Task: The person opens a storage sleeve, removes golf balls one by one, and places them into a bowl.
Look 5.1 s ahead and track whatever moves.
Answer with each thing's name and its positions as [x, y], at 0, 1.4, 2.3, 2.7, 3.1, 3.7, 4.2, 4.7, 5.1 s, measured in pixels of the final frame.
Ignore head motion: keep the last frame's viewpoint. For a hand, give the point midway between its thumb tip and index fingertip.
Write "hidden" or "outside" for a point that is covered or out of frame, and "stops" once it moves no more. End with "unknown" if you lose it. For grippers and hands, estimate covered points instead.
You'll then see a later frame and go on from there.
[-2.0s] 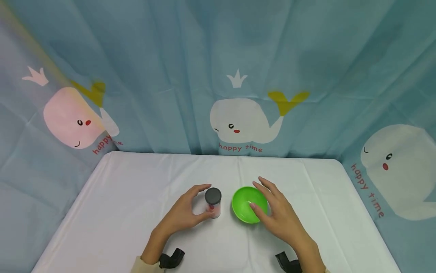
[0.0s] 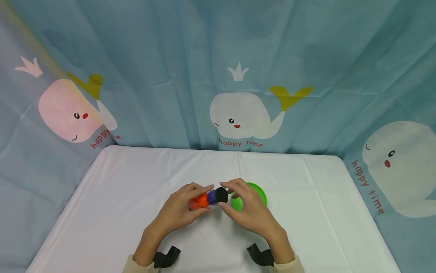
clear plastic storage sleeve: [206, 200] [206, 202] [205, 202] [205, 203] [206, 202] [202, 201] [194, 198] [186, 196] [182, 195]
black sleeve cap: [221, 196] [222, 199] [222, 200] [222, 200] [222, 200] [225, 196] [221, 195] [211, 198] [202, 202]
blue golf ball: [213, 197] [213, 200] [213, 201] [213, 201] [213, 201] [211, 198] [201, 195] [193, 191] [189, 190]
orange golf ball: [203, 201] [202, 202] [202, 203] [202, 203] [202, 203] [198, 201] [191, 199] [184, 197] [179, 197]
orange golf ball: [194, 204] [192, 204] [192, 205] [192, 205] [192, 205] [189, 204] [182, 203] [175, 202] [170, 201]
left hand: [207, 202] [205, 205] [205, 206] [205, 206] [205, 207] [201, 204] [193, 202] [185, 199] [181, 198]
right hand: [215, 197] [215, 203] [215, 203] [215, 203] [215, 205] [219, 196] [215, 196] [205, 201] [197, 205]

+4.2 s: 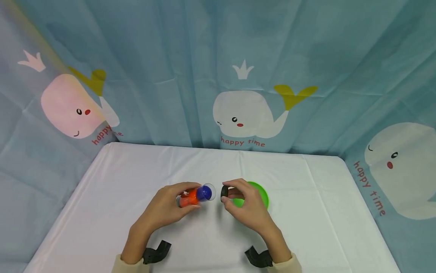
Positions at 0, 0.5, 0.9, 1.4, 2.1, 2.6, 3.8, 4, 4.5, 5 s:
clear plastic storage sleeve: [196, 196] [188, 194] [185, 193] [186, 194] [188, 195] [188, 195] [196, 200] stops
black sleeve cap: [224, 193] [213, 197] [204, 201] [205, 199] [208, 197] stops
blue golf ball: [204, 193] [196, 190] [191, 189] [193, 190] [195, 191] [196, 191] [207, 197] stops
orange golf ball: [193, 197] [186, 195] [182, 195] [184, 196] [185, 196] [186, 197] [193, 200] stops
orange golf ball: [185, 201] [177, 200] [173, 199] [175, 200] [176, 201] [176, 201] [181, 204] [181, 205] stops
left hand: [195, 200] [187, 197] [183, 196] [185, 197] [186, 198] [187, 199] [196, 203] stops
right hand: [217, 194] [207, 199] [199, 203] [200, 200] [202, 198] [199, 198] [214, 194] [215, 195] stops

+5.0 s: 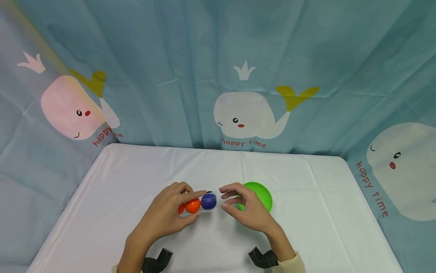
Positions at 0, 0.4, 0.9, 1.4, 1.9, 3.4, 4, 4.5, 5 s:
blue golf ball: [208, 201] [208, 202] [208, 202] [209, 203] [209, 202] [215, 202] [223, 197] [239, 191] [248, 188]
right hand: [216, 200] [214, 201] [212, 202] [212, 202] [211, 203] [211, 202] [219, 198] [234, 193] [243, 190]

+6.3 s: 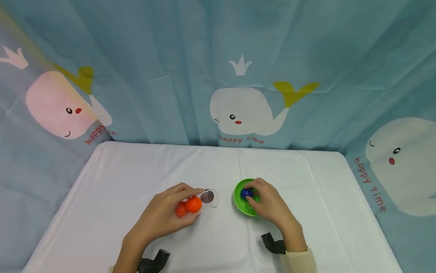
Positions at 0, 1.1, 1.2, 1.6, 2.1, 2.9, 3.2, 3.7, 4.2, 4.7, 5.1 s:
orange golf ball: [194, 205] [191, 205] [191, 205] [188, 204] [186, 203] [188, 202] [189, 201] [190, 200] [209, 199] [213, 199] [215, 199]
orange golf ball: [182, 209] [179, 209] [179, 209] hidden hidden hidden hidden [176, 197] [191, 201] [188, 202] hidden
right hand: [241, 195] [226, 193] [224, 194] [216, 198] [211, 201] stops

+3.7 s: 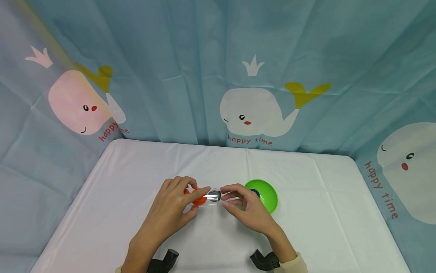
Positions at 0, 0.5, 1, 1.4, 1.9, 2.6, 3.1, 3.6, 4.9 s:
orange golf ball: [199, 197] [217, 197] [222, 197] [223, 197] [227, 195] [239, 188] [258, 183] [267, 185] [270, 191]
orange golf ball: [186, 193] [200, 198] [197, 199] hidden hidden hidden [185, 201] stops
right hand: [218, 199] [217, 198] [219, 199] [220, 199] [224, 197] [238, 190] [256, 185] [264, 187] [265, 192]

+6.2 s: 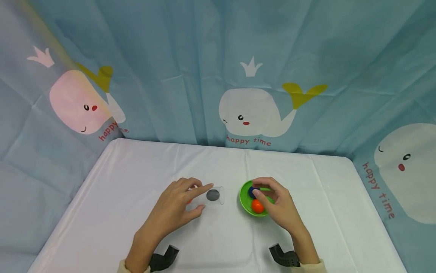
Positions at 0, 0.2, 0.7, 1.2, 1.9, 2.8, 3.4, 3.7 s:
orange golf ball: [190, 200] [190, 200] hidden hidden hidden [206, 197] [221, 199] [222, 199]
right hand: [249, 190] [244, 192] [229, 197] [225, 198] [221, 200] stops

